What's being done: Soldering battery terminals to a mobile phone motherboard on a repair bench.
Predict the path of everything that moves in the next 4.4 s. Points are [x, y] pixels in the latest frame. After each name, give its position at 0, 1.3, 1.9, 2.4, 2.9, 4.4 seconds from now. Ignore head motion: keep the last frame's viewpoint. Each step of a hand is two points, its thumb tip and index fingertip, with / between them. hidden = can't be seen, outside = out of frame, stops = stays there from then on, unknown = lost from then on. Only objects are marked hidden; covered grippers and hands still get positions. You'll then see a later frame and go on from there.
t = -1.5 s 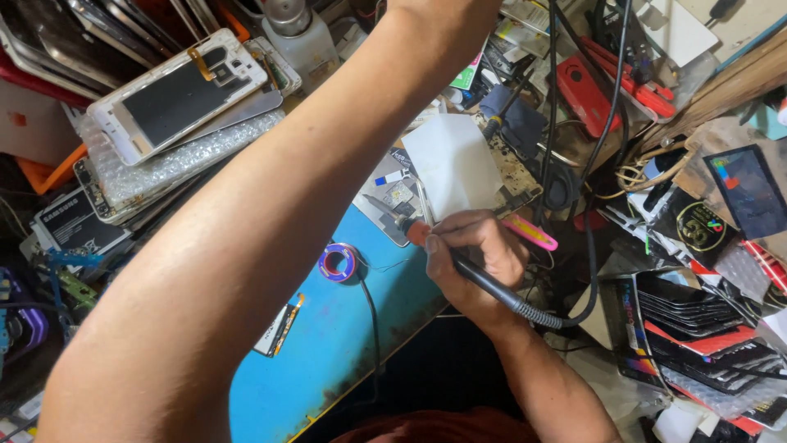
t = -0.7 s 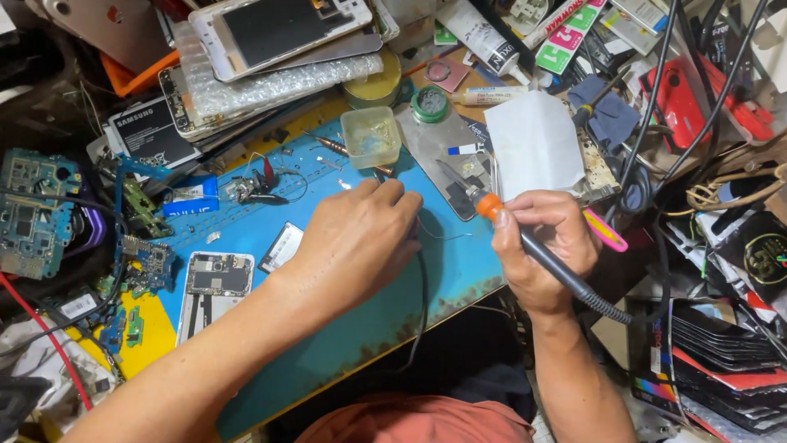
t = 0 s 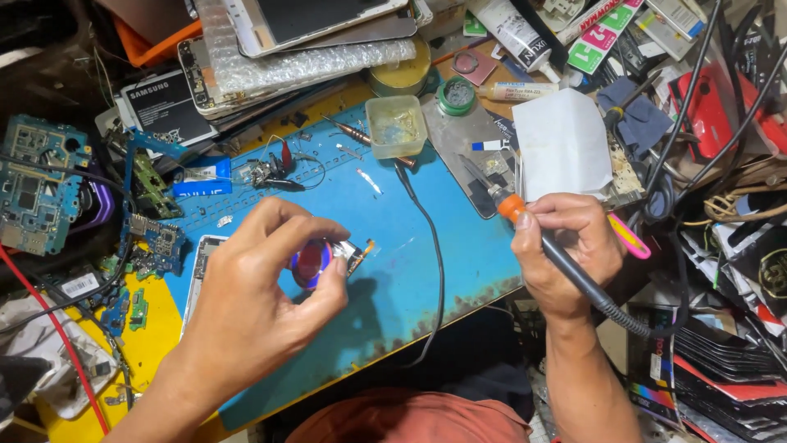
soldering iron with orange collar: [518, 213] [523, 214] [528, 215] [469, 310] [444, 322] [426, 330]
purple solder wire spool: [311, 262] [267, 286] [271, 288] hidden hidden hidden
left hand: [340, 259]/[348, 245] [303, 267]/[295, 272] [307, 271]/[301, 275] [315, 304]/[290, 309] [305, 313]/[283, 322] [307, 315]/[288, 322]
right hand: [524, 213]/[539, 221] [540, 214]/[553, 225] [547, 215]/[567, 224] [486, 311]/[507, 309] [461, 331]/[471, 324] [438, 337]/[453, 336]

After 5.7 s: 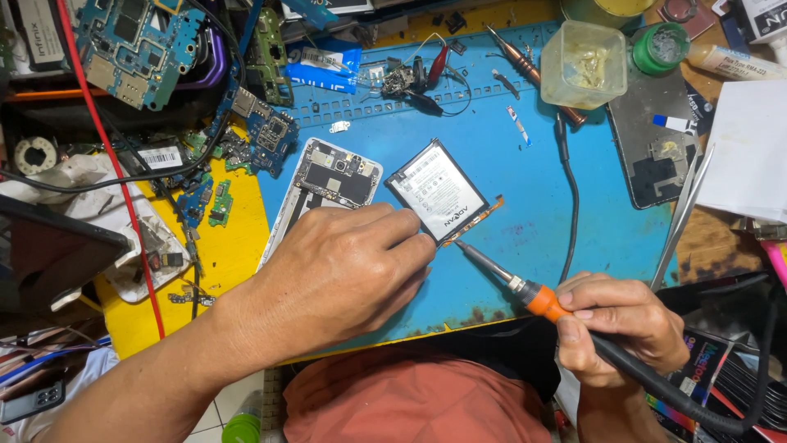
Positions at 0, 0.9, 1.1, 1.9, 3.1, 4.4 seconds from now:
left hand: [424, 265]/[402, 263] [415, 263]/[403, 257] [411, 265]/[403, 257] [412, 266]/[413, 251] [415, 268]/[423, 244] [414, 265]/[411, 252]
right hand: [562, 316]/[587, 318] [563, 318]/[588, 317] [564, 317]/[587, 317] [568, 324]/[587, 320] [566, 323]/[591, 327] [552, 330]/[577, 329]

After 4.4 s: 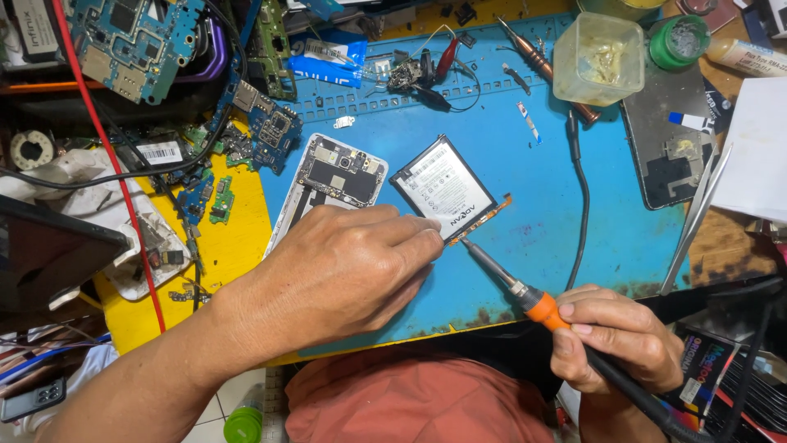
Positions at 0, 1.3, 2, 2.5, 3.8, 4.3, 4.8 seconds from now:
white Advan phone battery: [445, 188] [454, 189] [463, 195] [466, 196] [444, 188] stops
left hand: [420, 265]/[417, 252] [434, 244]/[437, 212] [443, 248]/[476, 171] [439, 250]/[482, 158] [444, 243]/[438, 246] stops

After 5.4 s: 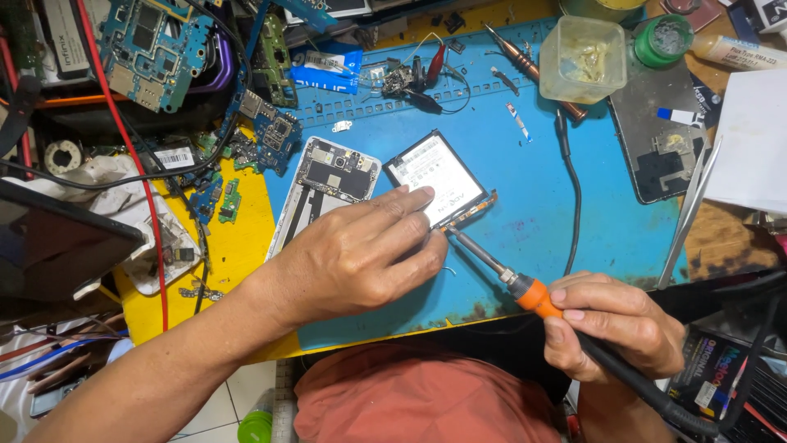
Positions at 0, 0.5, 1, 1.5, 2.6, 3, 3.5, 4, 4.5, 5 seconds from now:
soldering iron with orange collar: [539, 299] [537, 296] [542, 290] [554, 293] [621, 287] [621, 288] [601, 294] [557, 286] [548, 285] [543, 285]
white Advan phone battery: [435, 181] [434, 169] [435, 157] [448, 158] [449, 175] [449, 176] [468, 153] [463, 151] stops
left hand: [433, 235]/[433, 239] [425, 207]/[419, 216] [419, 206]/[420, 205] [422, 196]/[426, 160] [412, 223]/[444, 150] [411, 222]/[452, 146] [427, 198]/[452, 182] [428, 194]/[441, 202] [436, 194]/[440, 202] [436, 192]/[442, 205]
right hand: [552, 322]/[579, 317] [546, 322]/[572, 313] [553, 310]/[580, 309] [565, 310]/[591, 311] [638, 304]/[659, 310] [637, 306]/[659, 308] [619, 309]/[643, 314] [572, 307]/[598, 306] [559, 308]/[588, 305] [552, 305]/[581, 307]

